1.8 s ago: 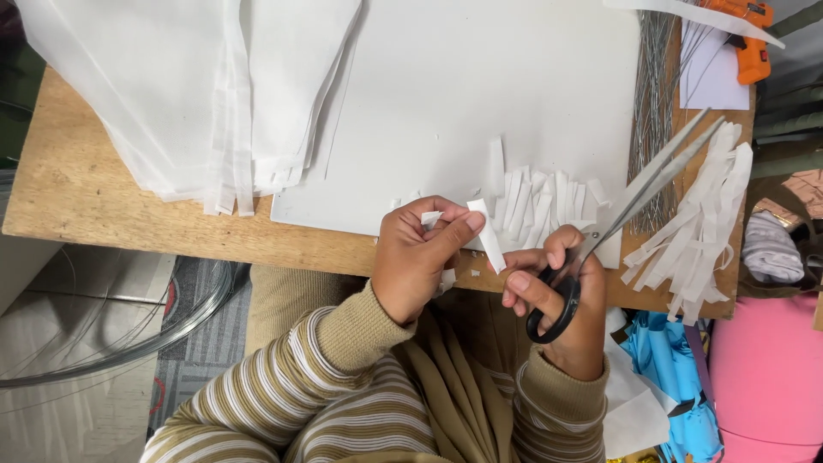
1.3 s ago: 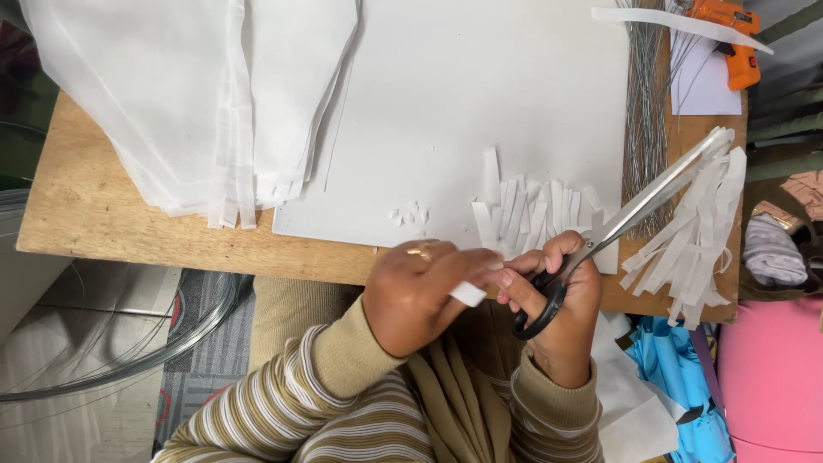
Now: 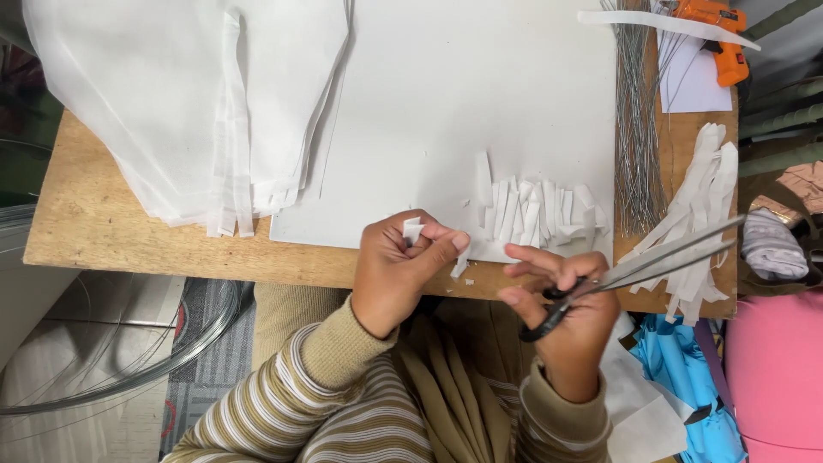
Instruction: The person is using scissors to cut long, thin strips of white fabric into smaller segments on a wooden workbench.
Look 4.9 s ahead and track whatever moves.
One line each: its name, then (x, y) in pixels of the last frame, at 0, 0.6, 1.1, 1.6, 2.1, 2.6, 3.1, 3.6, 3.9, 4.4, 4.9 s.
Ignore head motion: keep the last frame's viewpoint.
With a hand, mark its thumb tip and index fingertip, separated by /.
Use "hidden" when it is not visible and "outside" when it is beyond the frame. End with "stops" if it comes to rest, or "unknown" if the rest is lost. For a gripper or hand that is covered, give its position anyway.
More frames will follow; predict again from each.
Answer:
black-handled scissors: (586, 286) (605, 236) (612, 238) (589, 246) (564, 252) (593, 258) (618, 269) (561, 348) (569, 369) (554, 365) (554, 330)
small bunch of white fabric strips: (413, 231) (443, 255) (453, 268) (433, 253) (429, 250) (449, 253) (422, 243) (378, 303) (412, 427) outside (463, 329)
white fabric strip: (460, 261) (499, 272) (503, 264) (480, 249) (475, 240) (488, 249) (479, 255) (437, 320) (418, 353) (476, 381) (466, 335)
left hand: (465, 237)/(449, 254) (490, 275)/(480, 262) (496, 289)/(496, 282) (488, 260)/(486, 258) (483, 250)/(479, 252) (491, 286)/(473, 260) (436, 247)/(440, 241) (390, 256)/(392, 251) (445, 375)/(434, 383) (446, 456)/(459, 444) (462, 315)/(509, 299)
right hand: (502, 290)/(550, 284) (510, 250)/(563, 256) (513, 247)/(569, 256) (506, 262)/(553, 261) (484, 275)/(531, 271) (514, 260)/(559, 270) (531, 291)/(579, 276) (481, 392)/(522, 372) (504, 387)/(534, 380) (469, 380)/(519, 374) (473, 334)/(523, 342)

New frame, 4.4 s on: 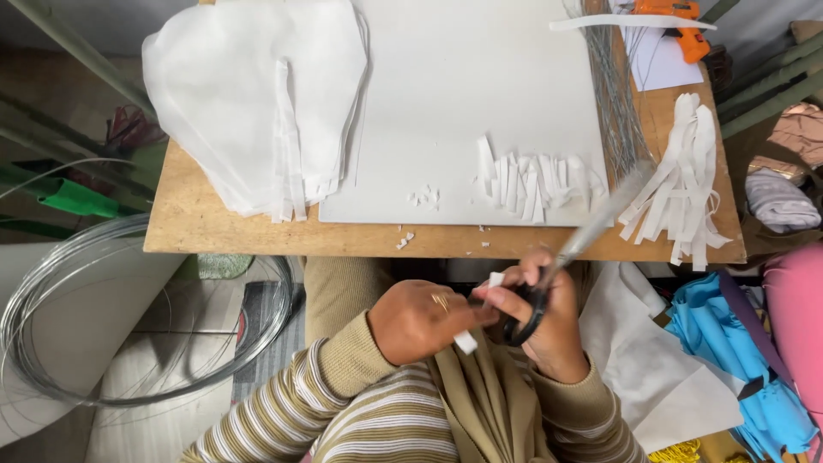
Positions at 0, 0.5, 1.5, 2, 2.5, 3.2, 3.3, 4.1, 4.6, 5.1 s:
black-handled scissors: (556, 266) (547, 229) (536, 204) (544, 216) (563, 193) (474, 229) (474, 228) (476, 229) (475, 233) (470, 240)
small bunch of white fabric strips: (465, 341) (476, 244) (466, 214) (474, 227) (480, 215) (456, 190) (459, 193) (460, 199) (459, 207) (452, 218)
white fabric strip: (494, 282) (482, 248) hidden hidden hidden hidden hidden hidden hidden hidden
left hand: (472, 314)/(482, 313) (474, 224)/(510, 215) (462, 197)/(497, 178) (470, 218)/(477, 244) (468, 204)/(474, 207) (453, 178)/(461, 198) (456, 179)/(463, 206) (457, 188)/(457, 210) (452, 197)/(449, 218) (446, 207)/(452, 215)
right hand: (490, 290)/(530, 282) (486, 244)/(525, 244) (474, 211)/(516, 213) (477, 217)/(523, 215) (491, 203)/(536, 205) (451, 272)/(466, 261) (455, 268)/(465, 262) (463, 269)/(471, 266) (470, 275)/(476, 274) (465, 290)/(481, 282)

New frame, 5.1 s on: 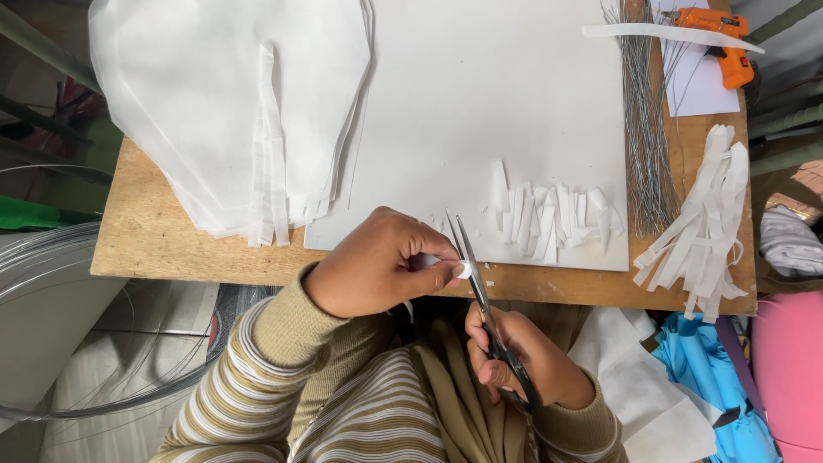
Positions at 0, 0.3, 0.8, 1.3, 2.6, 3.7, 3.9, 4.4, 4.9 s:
black-handled scissors: (482, 301) (480, 305) (524, 309) (603, 316) (609, 296) (622, 248) (592, 256) (606, 274) (552, 308)
small bunch of white fabric strips: (462, 269) (458, 276) (404, 269) (213, 153) (248, 152) stops
white fabric strip: (500, 184) (500, 184) (500, 184) (500, 184) (517, 197) (513, 253) (499, 255) (477, 245) (459, 262)
left hand: (460, 269)/(465, 278) (449, 274)/(457, 285) (392, 268)/(400, 286) (177, 33)/(199, 44) (505, 203)/(509, 194) (497, 227)/(492, 261) (489, 218)/(486, 230) (402, 180)/(405, 193) (409, 172)/(421, 193)
right hand: (474, 373)/(488, 347) (469, 374)/(494, 352) (522, 369)/(520, 352) (602, 359)/(582, 344) (559, 310)/(582, 312) (529, 263)/(580, 258) (503, 282)/(555, 267) (542, 281)/(581, 280) (513, 333)/(541, 326)

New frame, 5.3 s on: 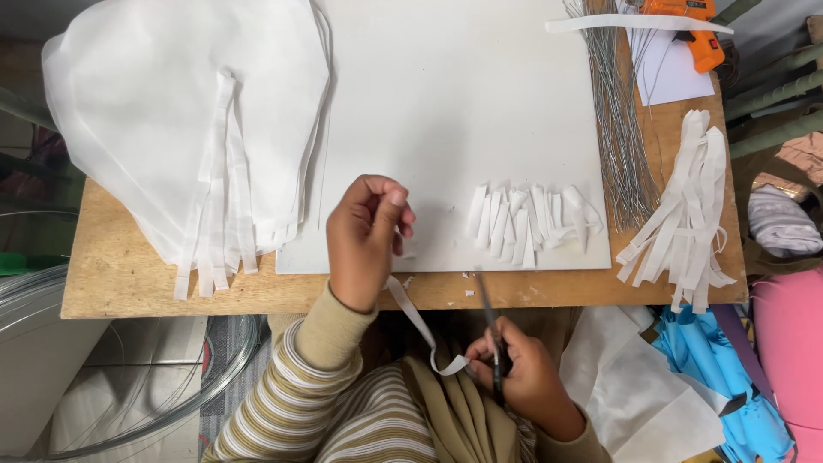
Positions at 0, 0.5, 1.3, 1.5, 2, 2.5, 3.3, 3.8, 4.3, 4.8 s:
black-handled scissors: (492, 332) (558, 316) (549, 261) (482, 222) (594, 214) (580, 230) (558, 246) (558, 262) (626, 258) (575, 265)
white fabric strip: (419, 324) (400, 299) (383, 313) (383, 312) (399, 247) (430, 248) (454, 256) (463, 276) (459, 375) (467, 298)
white fabric strip: (476, 211) (476, 211) (476, 211) (476, 206) (462, 240) (499, 270) (480, 277) (483, 276) (509, 295) (493, 297)
left hand: (398, 191)/(400, 200) (506, 337)/(500, 325) (488, 331)/(494, 354) (479, 350)/(487, 377) (432, 255)/(430, 240) (478, 269)/(461, 262) (476, 274)/(472, 274) (479, 299)/(485, 311) (464, 395)/(454, 404) (475, 289)/(496, 272)
right hand: (466, 364)/(496, 356) (508, 343)/(540, 333) (492, 281)/(530, 285) (468, 245)/(495, 225) (505, 242)/(560, 235) (503, 265)/(548, 254) (488, 283)/(533, 267) (498, 260)/(539, 271) (563, 243)/(604, 254) (510, 275)/(555, 275)

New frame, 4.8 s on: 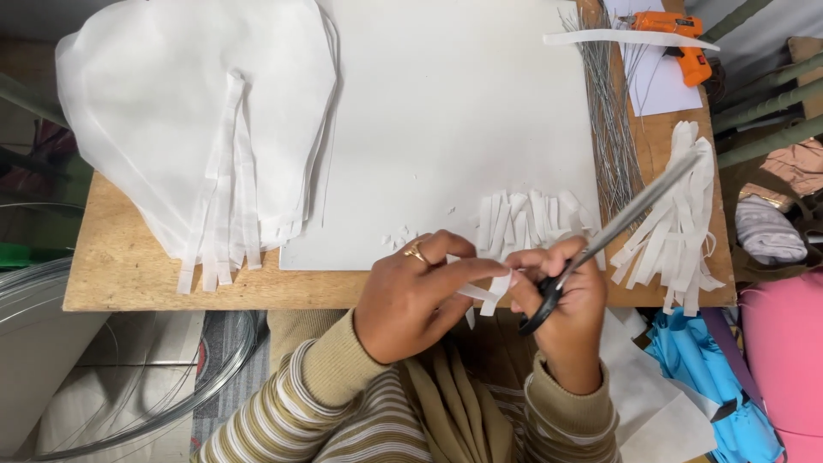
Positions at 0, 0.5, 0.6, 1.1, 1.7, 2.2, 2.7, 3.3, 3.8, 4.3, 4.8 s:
black-handled scissors: (574, 264) (540, 273) (522, 278) (603, 267) (599, 274) (591, 260) (706, 316) (703, 354) (668, 326) (620, 299) (601, 295)
white fabric strip: (471, 293) (446, 279) (449, 268) (467, 293) (482, 279) (490, 280) (528, 322) (529, 333) (521, 322) (508, 310) (487, 308)
white fabric strip: (496, 291) (469, 286) (492, 267) (503, 274) (487, 264) (495, 267) hidden hidden hidden hidden hidden
white fabric strip: hidden hidden hidden hidden hidden hidden (485, 225) (485, 225) (486, 213) (504, 224) (503, 261)
left hand: (478, 284)/(499, 267) (488, 284)/(492, 275) (485, 279)/(487, 268) (498, 289)/(493, 275) (486, 267)/(500, 263) (487, 273)/(506, 270) (478, 357)/(482, 370) (465, 219)/(475, 197) (482, 221)/(480, 197) (486, 220)/(494, 215) (502, 273)/(488, 272)
right hand: (511, 273)/(554, 273) (484, 291)/(522, 288) (469, 302)/(502, 294) (513, 270)/(566, 275) (502, 266)/(558, 275) (496, 263)/(552, 270) (598, 289)/(665, 304) (584, 341)/(650, 348) (563, 322)/(619, 327) (536, 305)/(580, 311) (517, 284)/(565, 301)

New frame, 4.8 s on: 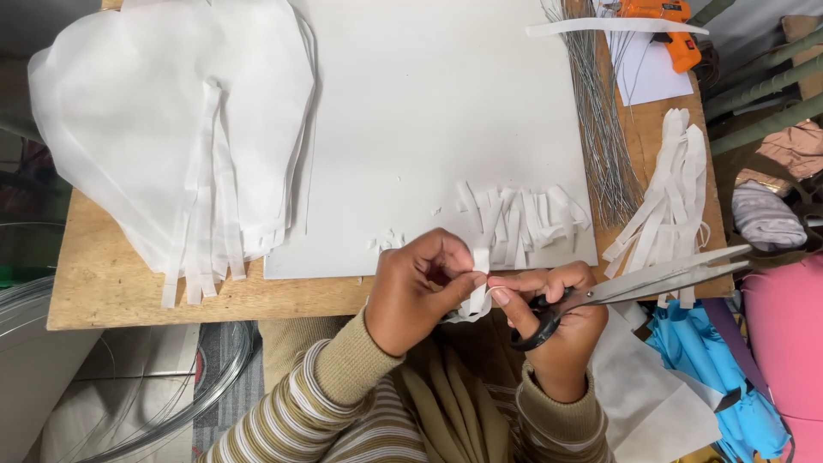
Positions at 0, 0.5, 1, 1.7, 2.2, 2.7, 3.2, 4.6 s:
black-handled scissors: (585, 295) (583, 291) (592, 289) (546, 340) (571, 295) (564, 286) (577, 255) (692, 333)
white fabric strip: (471, 311) (471, 306) (477, 308) (439, 330) (446, 306) (452, 296) (467, 280) (506, 338)
white fabric strip: (480, 265) (469, 271) (470, 267) (415, 263) (447, 289) (470, 272) (472, 278) (507, 320)
left hand: (485, 275)/(470, 275) (483, 288)/(461, 258) (480, 298)/(470, 257) (400, 227)/(406, 213) (461, 271)/(456, 265) (460, 274)/(461, 258) (462, 272)/(475, 260) (439, 321)/(456, 334)
right hand: (501, 286)/(549, 302) (498, 285)/(545, 294) (504, 281)/(553, 285) (468, 339)/(519, 334) (463, 294)/(518, 296) (468, 283)/(525, 284) (487, 270)/(545, 268) (588, 323)/(654, 322)

